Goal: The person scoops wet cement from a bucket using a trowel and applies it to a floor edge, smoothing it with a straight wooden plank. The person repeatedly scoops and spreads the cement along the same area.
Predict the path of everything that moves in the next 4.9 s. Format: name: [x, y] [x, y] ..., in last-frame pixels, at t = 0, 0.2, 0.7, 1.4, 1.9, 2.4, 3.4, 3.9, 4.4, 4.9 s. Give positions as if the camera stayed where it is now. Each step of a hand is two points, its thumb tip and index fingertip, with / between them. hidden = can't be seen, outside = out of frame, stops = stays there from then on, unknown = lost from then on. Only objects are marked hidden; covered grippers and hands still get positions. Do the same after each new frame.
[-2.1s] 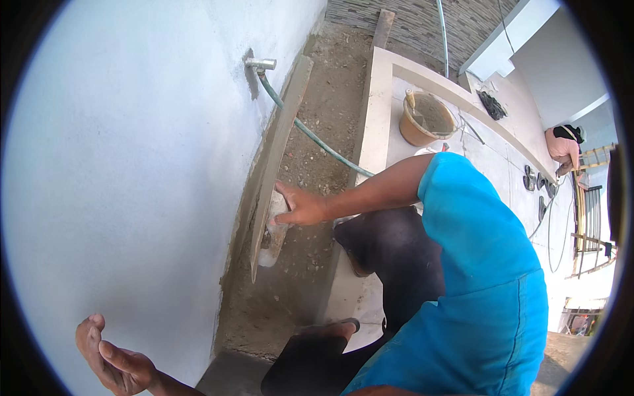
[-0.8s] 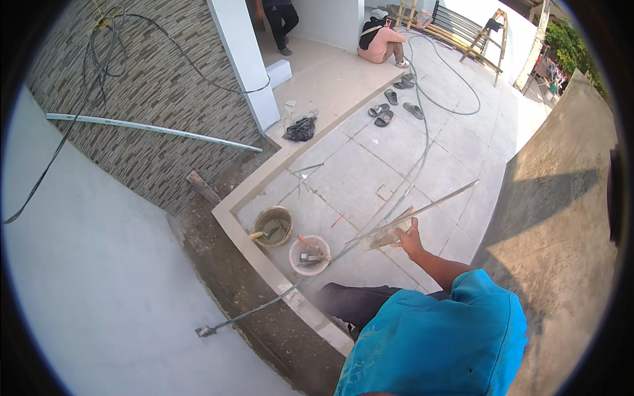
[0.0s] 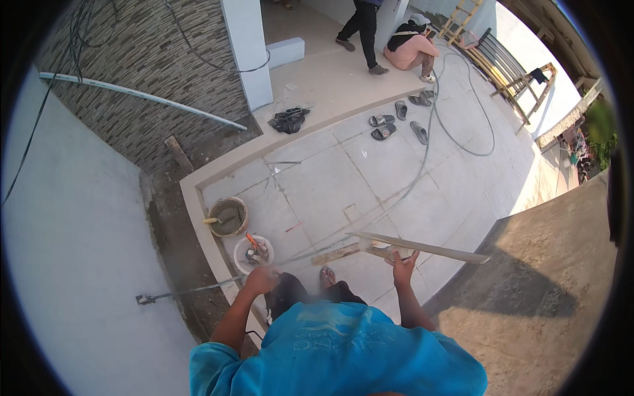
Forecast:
long wooden plastering float: [416, 247] [413, 212] [336, 117] [214, 96] [188, 173] [155, 190] [116, 167] [113, 166] [127, 166] [133, 178]
left hand: [276, 278]/[279, 273] [278, 264]/[281, 260] [248, 228]/[248, 226] [223, 115]/[219, 126] [184, 159]/[193, 158] [147, 174]/[154, 177] [121, 210]/[125, 207] unknown
right hand: [394, 251]/[415, 243] [392, 220]/[411, 209] [320, 132]/[332, 118] [225, 115]/[220, 104] [196, 149]/[184, 153] [158, 169]/[148, 173] [123, 172]/[119, 168] [114, 174]/[116, 164] [124, 167]/[130, 163] [132, 158]/[136, 152]

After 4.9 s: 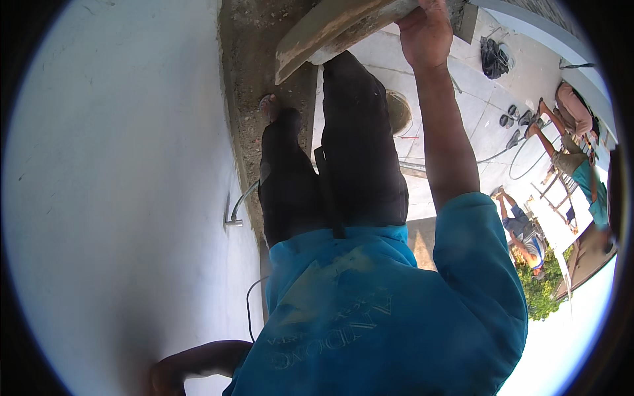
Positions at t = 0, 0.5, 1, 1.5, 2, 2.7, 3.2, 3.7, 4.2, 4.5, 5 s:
long wooden plastering float: [352, 18] [376, 105] [458, 153] [421, 103] [248, 72] [219, 62] [214, 49] [225, 60] [213, 63] [221, 55] [222, 54]
left hand: outside [128, 247]/[125, 255] [182, 163]/[177, 163] [251, 166]/[249, 163] [292, 168]/[277, 160] [277, 165]/[270, 157] [274, 161]/[266, 152] stops
right hand: outside [468, 103]/[470, 63] [478, 171]/[479, 151] [434, 109]/[432, 92] [253, 78]/[254, 71] [220, 73]/[222, 64] [219, 65]/[221, 57] [224, 66]/[227, 58] [220, 78]/[222, 70] [222, 65]/[224, 59] [222, 66]/[225, 58]

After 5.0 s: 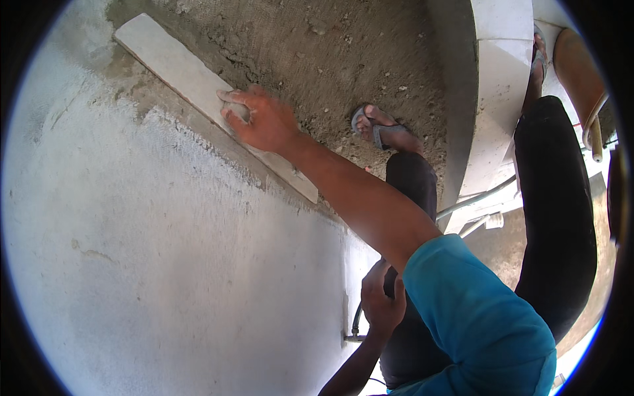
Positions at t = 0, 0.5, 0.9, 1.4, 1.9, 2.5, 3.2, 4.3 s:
long wooden plastering float: [213, 101] [215, 120] [264, 159] [280, 176] [274, 172] [273, 160] [299, 157] [301, 159]
left hand: [400, 278]/[387, 263] [401, 279]/[388, 264] [403, 280]/[392, 264] [414, 281]/[398, 269] [416, 280]/[400, 267] [412, 278]/[400, 264] [419, 274]/[412, 263] [422, 276]/[414, 265]
right hand: [230, 123]/[225, 102] [244, 151]/[238, 130] [277, 180]/[272, 161] [293, 192]/[288, 173] [290, 192]/[286, 172] [291, 180]/[285, 160] [306, 163]/[300, 152] [308, 163]/[302, 152]

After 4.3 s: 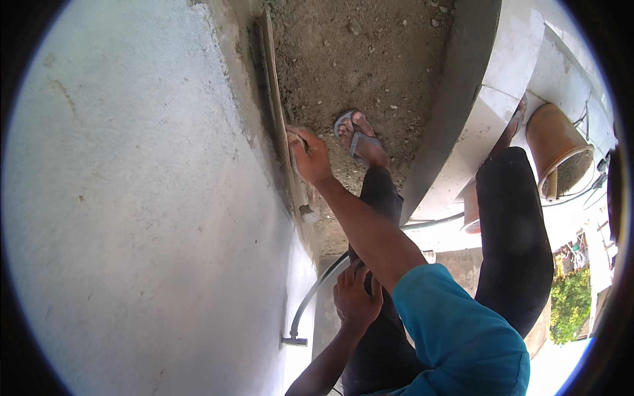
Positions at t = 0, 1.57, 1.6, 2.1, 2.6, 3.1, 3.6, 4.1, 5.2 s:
long wooden plastering float: [282, 134] [278, 127] [278, 127] [270, 128] [265, 135] outside [422, 72] stops
hammer with wooden handle: hidden hidden hidden hidden hidden hidden [496, 237] [471, 209] [328, 54]
left hand: [376, 277]/[368, 265] [377, 278]/[371, 268] [377, 278]/[371, 268] [377, 277]/[370, 266] [380, 276]/[372, 265] [373, 265]/[367, 258] [359, 256]/[348, 247] [354, 249]/[349, 241] [335, 272]/[327, 262]
right hand: [291, 139]/[286, 127] [292, 135]/[286, 126] [292, 135]/[287, 126] [290, 137]/[283, 128] [290, 140]/[285, 131] outside [492, 49]/[497, 37] [470, 233]/[478, 223] [324, 56]/[311, 71]

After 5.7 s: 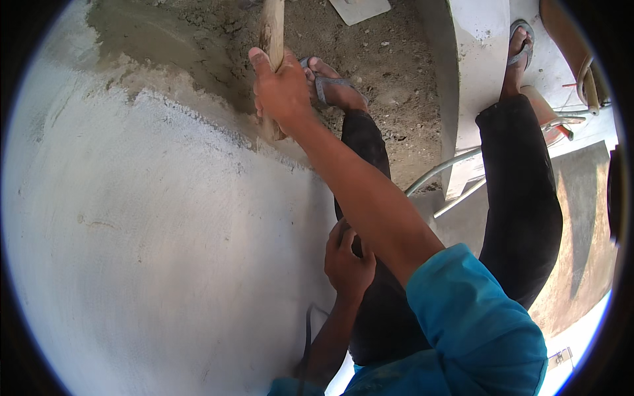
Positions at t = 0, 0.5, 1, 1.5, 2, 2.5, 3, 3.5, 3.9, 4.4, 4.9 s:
long wooden plastering float: [359, 8] [359, 8] [359, 8] [359, 8] [359, 8] [359, 8] [359, 8] [359, 8] [359, 8] outside [179, 82]
hammer with wooden handle: [271, 40] [300, 31] [276, 28] [239, 63] [239, 39] [313, 28] [537, 1] hidden outside stops
left hand: [367, 237]/[356, 224] [365, 238]/[356, 228] [363, 238]/[353, 228] [364, 239]/[352, 227] [367, 236]/[351, 224] [365, 226]/[359, 223] [377, 222]/[370, 220] [392, 222]/[387, 219] [391, 223]/[385, 221] [378, 226]/[373, 222] [378, 228]/[372, 224]
right hand: [254, 49]/[263, 59] [275, 28]/[278, 42] [244, 32]/[255, 43] [231, 78]/[249, 76] [221, 51]/[235, 57] [334, 63]/[353, 24] [531, 13]/[539, 16] outside unknown

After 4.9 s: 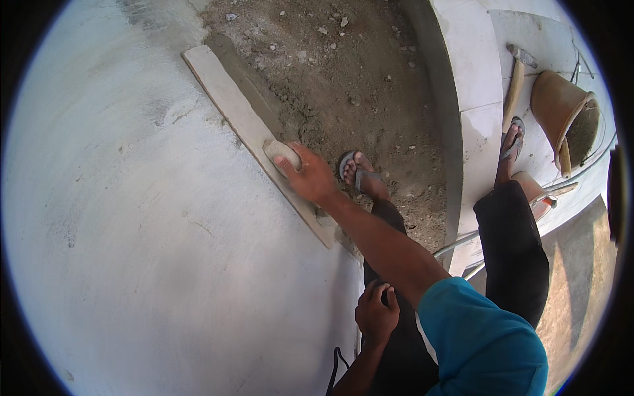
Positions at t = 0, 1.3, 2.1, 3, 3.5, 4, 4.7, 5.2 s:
long wooden plastering float: [260, 147] [268, 145] [276, 170] [310, 212] [311, 214] [323, 226] [535, 78] [522, 54]
left hand: [391, 289]/[386, 287] [393, 292]/[381, 288] [401, 298]/[386, 292] [403, 296]/[390, 290] [404, 297]/[392, 291] [407, 295]/[394, 288] [413, 290]/[410, 284] [419, 292]/[416, 286]
right hand: [278, 159]/[290, 144] [276, 148]/[293, 141] [288, 185]/[306, 172] [317, 216]/[329, 203] [321, 225]/[328, 213] [331, 229]/[342, 219] [530, 78]/[539, 84] [527, 42]/[529, 60]

